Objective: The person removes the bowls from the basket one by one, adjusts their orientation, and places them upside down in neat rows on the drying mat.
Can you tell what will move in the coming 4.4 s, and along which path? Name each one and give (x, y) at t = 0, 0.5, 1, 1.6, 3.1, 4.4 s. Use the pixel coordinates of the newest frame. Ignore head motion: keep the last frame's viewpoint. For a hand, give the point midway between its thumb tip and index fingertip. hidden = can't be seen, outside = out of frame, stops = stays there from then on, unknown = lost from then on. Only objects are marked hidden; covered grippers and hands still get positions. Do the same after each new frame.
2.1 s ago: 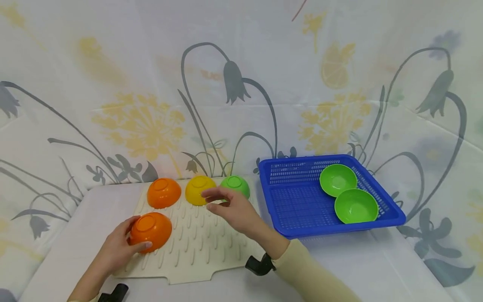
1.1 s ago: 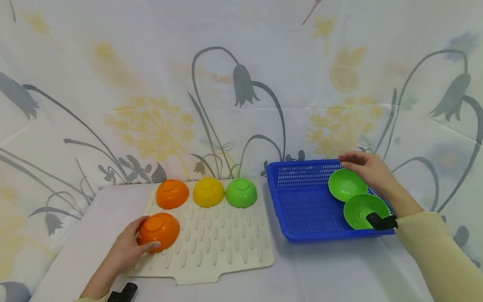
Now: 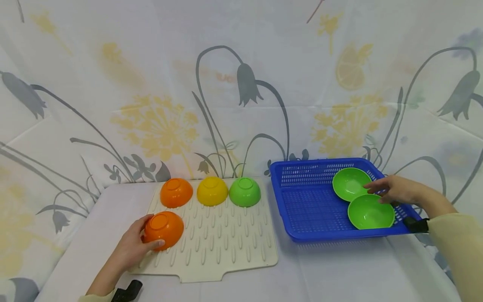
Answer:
green plastic bowl: (371, 213) (371, 209) (365, 199) (351, 191) (295, 220) (243, 237)
left hand: (163, 227) (162, 227) (162, 227) (162, 227) (166, 219) (232, 232)
right hand: (371, 195) (377, 195) (375, 186) (362, 180) (307, 202) (261, 218)

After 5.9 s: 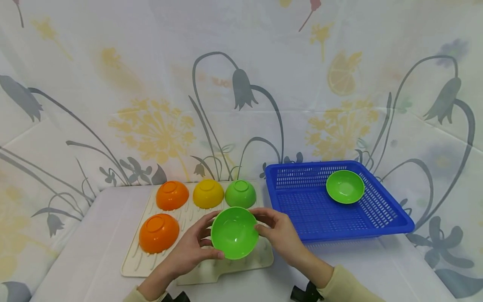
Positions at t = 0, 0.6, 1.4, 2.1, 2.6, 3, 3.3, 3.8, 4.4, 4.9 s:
green plastic bowl: (235, 233) (231, 232) (231, 233) (230, 233) (227, 235) (227, 234) (227, 233) (225, 233) (219, 230) (214, 230)
left hand: (227, 229) (225, 233) (227, 238) (223, 237) (222, 241) (225, 241) (225, 235) (224, 232) (220, 229) (213, 227)
right hand: (254, 218) (249, 216) (245, 220) (244, 222) (241, 225) (240, 226) (240, 225) (238, 226) (233, 226) (227, 225)

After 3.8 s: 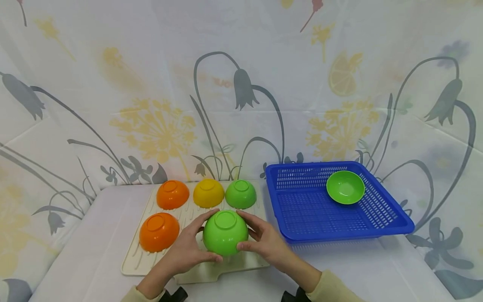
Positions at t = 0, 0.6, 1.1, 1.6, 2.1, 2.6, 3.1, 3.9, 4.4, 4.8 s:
green plastic bowl: (226, 232) (220, 230) (214, 230) (207, 229) stops
left hand: (224, 232) (221, 228) (213, 227) (207, 226) (204, 227) (205, 224) stops
right hand: (238, 226) (233, 225) (227, 224) (221, 223) (218, 226) (219, 225) (220, 225) (228, 210) (273, 186) (324, 169)

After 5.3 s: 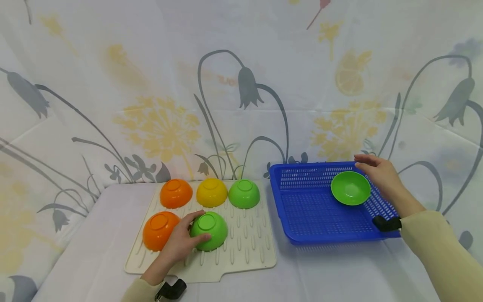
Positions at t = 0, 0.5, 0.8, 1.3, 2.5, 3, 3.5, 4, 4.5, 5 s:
green plastic bowl: (351, 188) (351, 188) (350, 187) (348, 190) (349, 186) (339, 186) (326, 189) (315, 197) (306, 208) (291, 223)
right hand: (355, 159) (360, 173) (357, 175) (364, 179) (365, 178) (352, 176) (336, 176) (325, 183) (315, 193) (300, 203)

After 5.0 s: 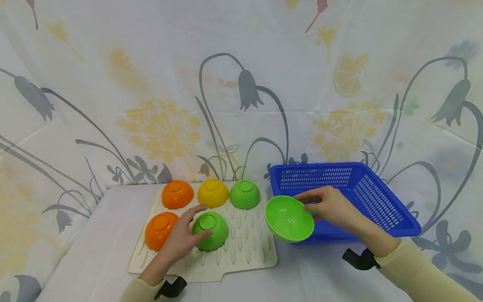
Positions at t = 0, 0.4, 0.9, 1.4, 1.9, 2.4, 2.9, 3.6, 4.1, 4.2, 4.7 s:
green plastic bowl: (290, 219) (278, 226) (265, 236) (261, 238) (259, 235) (254, 232) (247, 228) (246, 232) (245, 236) stops
left hand: (213, 218) (227, 220) (252, 232) (253, 233) (249, 230) (245, 229) (243, 232) (241, 232) (241, 232) (242, 233) (249, 235)
right hand: (299, 203) (288, 210) (278, 218) (275, 219) (275, 217) (273, 223) (268, 222) (261, 228) (261, 232) (261, 232) (257, 232)

